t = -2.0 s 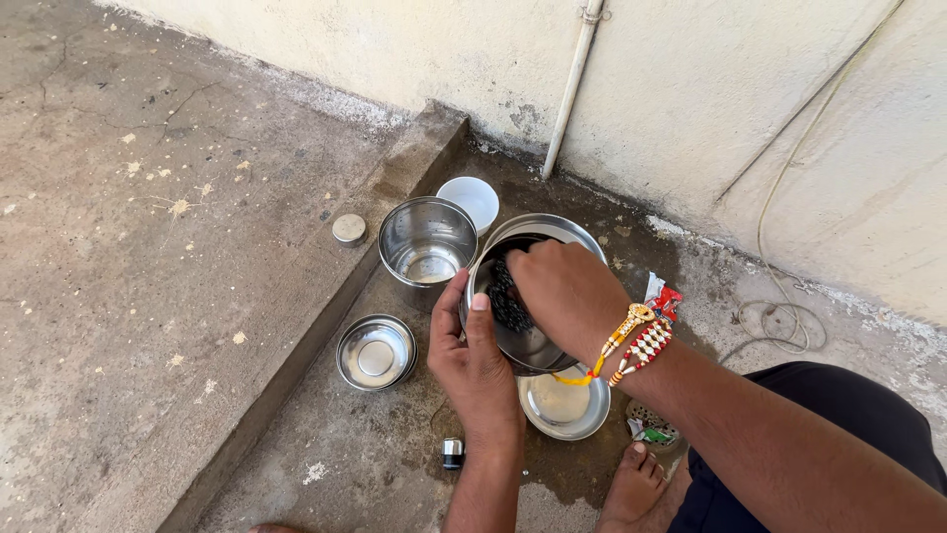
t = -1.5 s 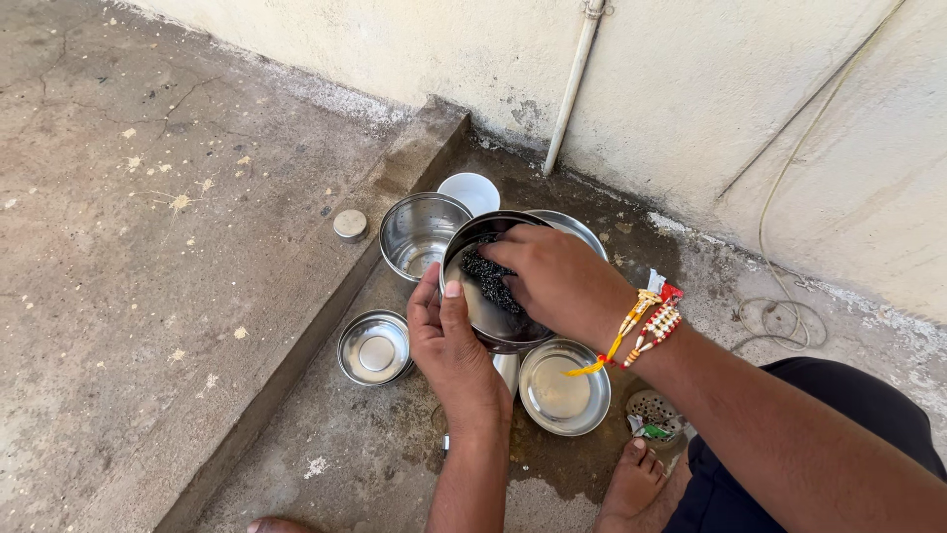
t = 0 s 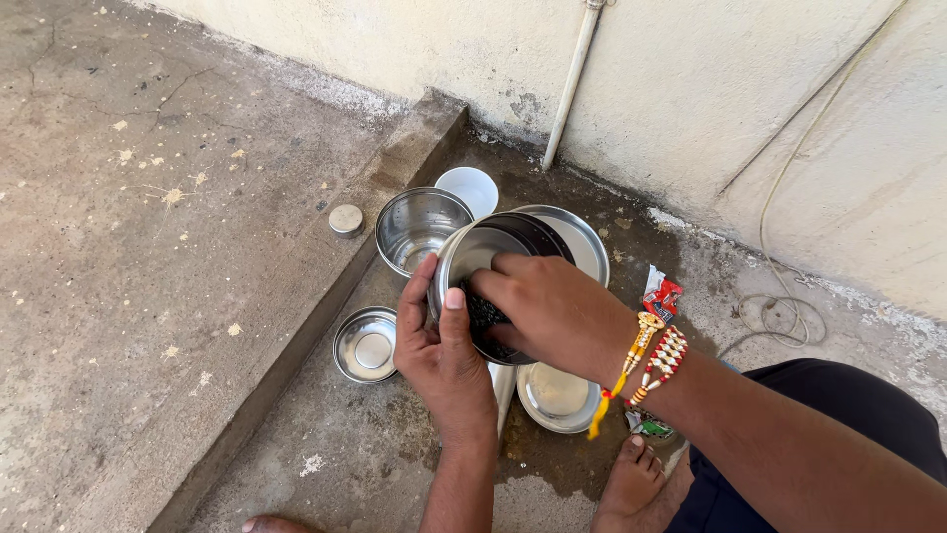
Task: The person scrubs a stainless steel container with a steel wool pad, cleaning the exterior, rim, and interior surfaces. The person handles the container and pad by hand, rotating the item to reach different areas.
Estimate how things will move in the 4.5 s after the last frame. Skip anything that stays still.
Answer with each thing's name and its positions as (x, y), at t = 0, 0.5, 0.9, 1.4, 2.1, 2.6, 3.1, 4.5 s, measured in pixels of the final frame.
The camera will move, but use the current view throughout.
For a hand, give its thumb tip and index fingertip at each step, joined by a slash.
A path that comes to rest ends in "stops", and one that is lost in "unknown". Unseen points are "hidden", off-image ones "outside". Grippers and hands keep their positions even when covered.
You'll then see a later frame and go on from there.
round stainless steel container: (500, 287) (503, 284) (510, 289) (476, 280) (440, 275) (490, 271) (456, 315) (463, 182)
steel wool pad: (482, 314) (479, 305) (488, 300) (482, 284) (612, 145) (533, 226) (466, 301) (533, 143)
left hand: (453, 291)/(430, 260) (454, 290)/(437, 263) (463, 290)/(444, 261) (426, 285)/(412, 264) (365, 297)/(391, 278) (494, 311)/(496, 282) (465, 299)/(470, 278) (440, 219)/(435, 191)
right hand: (492, 336)/(493, 298) (497, 304)/(494, 280) (489, 309)/(489, 288) (502, 278)/(503, 270) (634, 131)/(613, 143) (553, 233)/(530, 193) (456, 339)/(444, 261) (539, 185)/(500, 89)

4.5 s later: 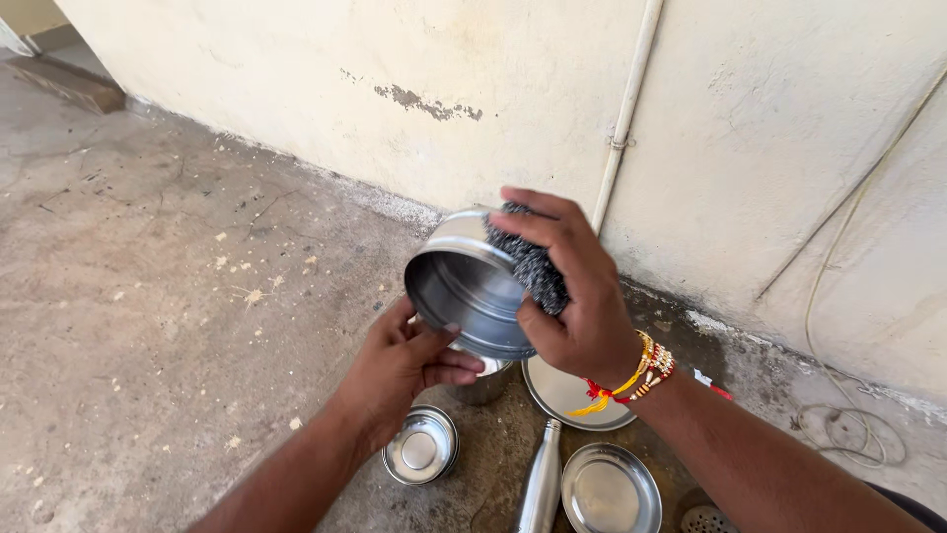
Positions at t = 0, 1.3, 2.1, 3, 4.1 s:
round stainless steel container: (476, 286) (468, 328) (460, 291) (476, 272) (452, 263)
steel wool pad: (531, 261) (468, 279) (518, 247) (536, 251) (529, 262)
left hand: (456, 315)/(454, 288) (450, 319)/(431, 275) (421, 314)/(434, 300) (442, 323)/(415, 266) (417, 310)/(408, 270)
right hand: (538, 292)/(503, 223) (498, 295)/(457, 254) (498, 248)/(502, 214) (504, 288)/(535, 209) (491, 289)/(515, 227)

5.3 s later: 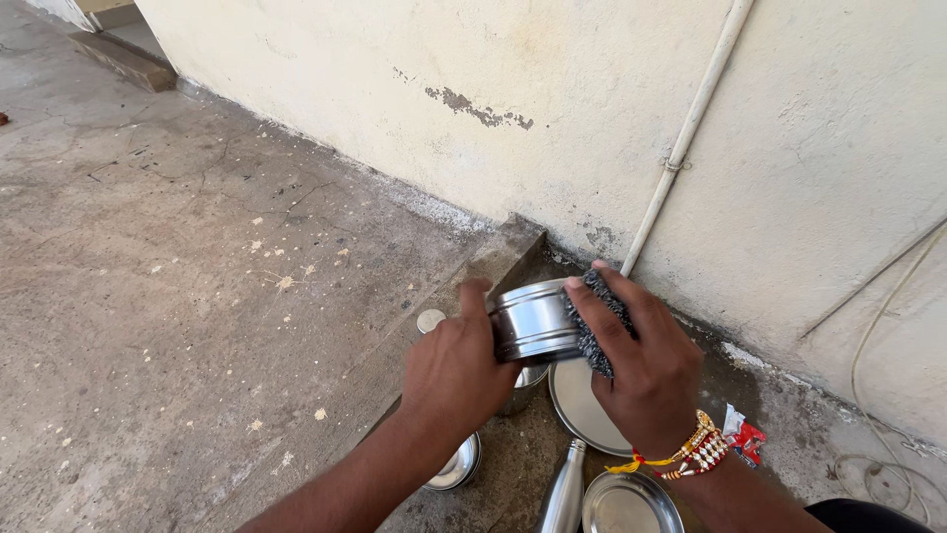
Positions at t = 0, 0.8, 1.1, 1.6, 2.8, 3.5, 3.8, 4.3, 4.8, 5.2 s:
round stainless steel container: (540, 321) (550, 358) (550, 329) (547, 322) (542, 323) (542, 336) (565, 350) (547, 343) (557, 371) (564, 359)
steel wool pad: (598, 323) (592, 324) (617, 306) (619, 305) (610, 309) (624, 301) (559, 349) (523, 350) (550, 389) (565, 375)
left hand: (505, 353)/(478, 301) (504, 357)/(501, 338) (519, 360)/(495, 332) (511, 350)/(494, 330) (516, 362)/(483, 327) (522, 356)/(504, 351) (555, 380)/(523, 361) (535, 384)/(508, 367) (539, 382)/(516, 374) (536, 388)/(527, 363)
right hand: (602, 344)/(574, 278) (592, 340)/(581, 285) (603, 317)/(600, 263) (598, 311)/(604, 261) (594, 326)/(591, 270) (604, 296)/(624, 269) (574, 363)/(571, 333) (563, 393)/(514, 345) (588, 421)/(558, 417) (567, 399)/(567, 340)

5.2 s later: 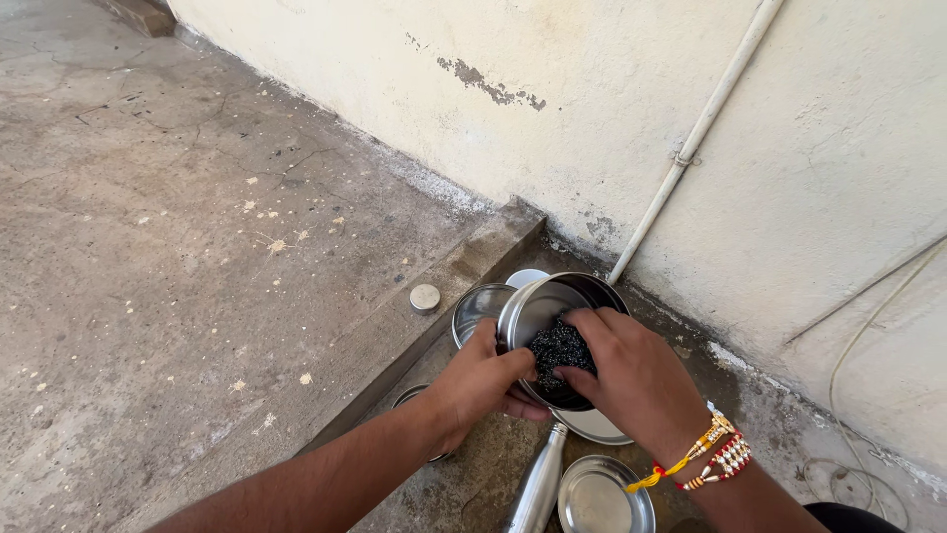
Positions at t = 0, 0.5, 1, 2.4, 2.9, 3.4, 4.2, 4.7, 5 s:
round stainless steel container: (561, 338) (581, 356) (581, 361) (537, 338) (542, 344) (541, 342) (557, 360) (548, 345) (551, 350)
steel wool pad: (561, 352) (556, 379) (552, 385) (534, 359) (538, 367) (539, 363) (542, 343) (544, 333) (532, 349)
left hand: (531, 363)/(523, 339) (534, 373)/(539, 353) (536, 373)/(537, 363) (513, 344)/(506, 350) (516, 350)/(502, 344) (512, 352)/(498, 345) (533, 384)/(510, 359) (531, 372)/(508, 349) (530, 370)/(507, 350)
right hand: (561, 376)/(566, 318) (563, 377)/(550, 319) (567, 386)/(539, 348) outside unknown

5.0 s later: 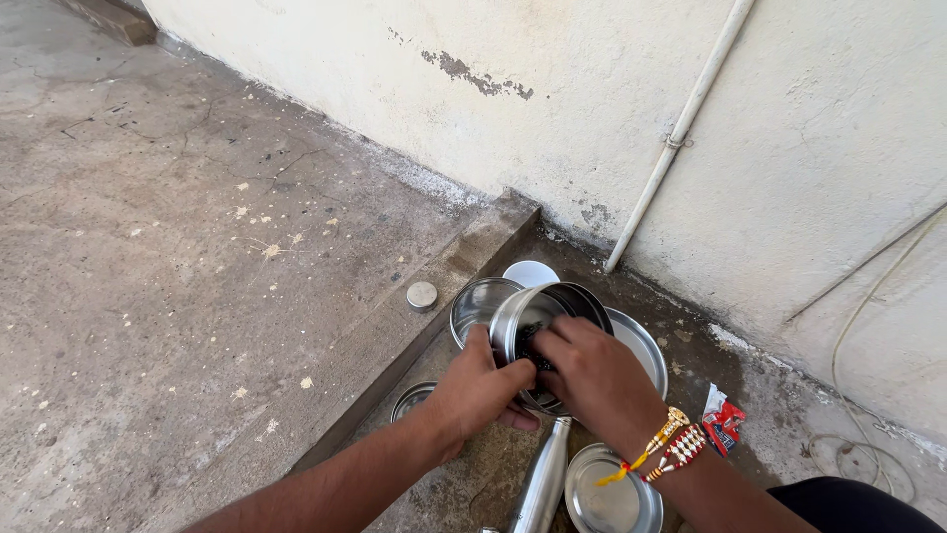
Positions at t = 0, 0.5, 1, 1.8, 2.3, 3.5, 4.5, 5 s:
round stainless steel container: (550, 345) (547, 342) (548, 327) (555, 338) (550, 330) (527, 394) (528, 314) (541, 371)
steel wool pad: (531, 345) (540, 317) (542, 335) (551, 352) (536, 342) (539, 340) (602, 296) (552, 315)
left hand: (530, 366)/(507, 346) (530, 362)/(514, 340) (526, 351)/(505, 331) (530, 362)/(515, 343) (532, 364)/(507, 343) (517, 373)/(486, 354) (500, 336)/(481, 320) (501, 361)/(500, 346)
right hand: (548, 382)/(543, 348) (548, 336)/(561, 313) (555, 359)/(572, 335) (560, 361)/(574, 343) (545, 367)/(555, 341) (523, 395)/(531, 320) (571, 320)/(582, 290) (579, 333)/(553, 281)

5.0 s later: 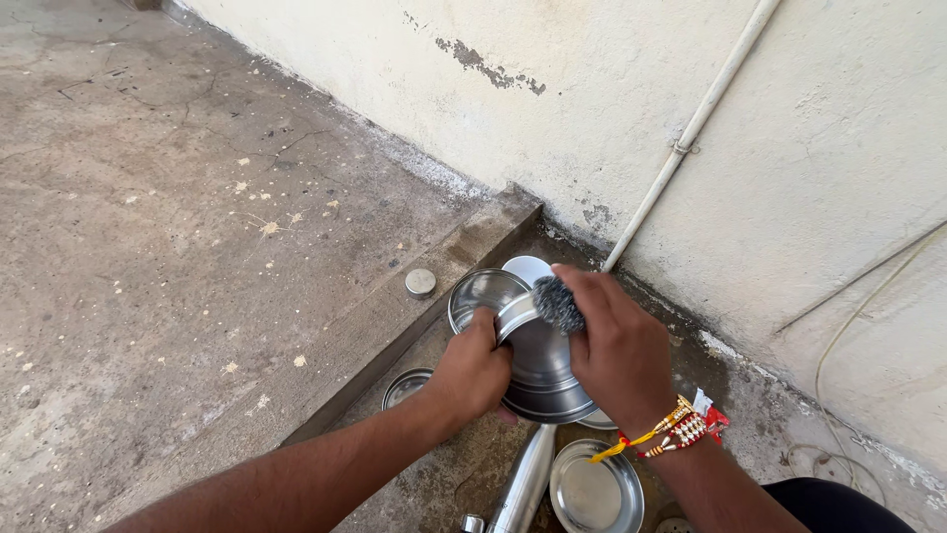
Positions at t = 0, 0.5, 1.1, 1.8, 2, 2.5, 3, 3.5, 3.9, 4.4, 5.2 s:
round stainless steel container: (543, 358) (535, 326) (534, 293) (510, 288) (537, 335) (544, 332) (513, 298) (518, 308) (528, 305) (535, 307) (534, 318)
steel wool pad: (558, 303) (590, 293) (607, 298) (618, 279) (565, 302) (543, 321) (516, 298) (506, 283) (518, 293) (516, 313) (525, 337)
left hand: (503, 346)/(502, 332) (504, 332)/(482, 318) (508, 330)/(473, 295) (478, 276)/(467, 302) (510, 288)/(487, 318) (524, 292)/(489, 331) (489, 276)/(473, 315) (487, 290)/(475, 321) (495, 277)/(487, 327) (493, 272)/(494, 323) (505, 287)/(480, 325)
right hand: (583, 323)/(561, 269) (588, 314)/(587, 268) (572, 313)/(579, 288) (609, 267)/(616, 274) (575, 323)/(577, 301) (555, 364)/(549, 308) (513, 333)/(509, 303) (511, 354)/(503, 305) (530, 337)/(512, 289) (558, 372)/(508, 358) (568, 380)/(541, 359)

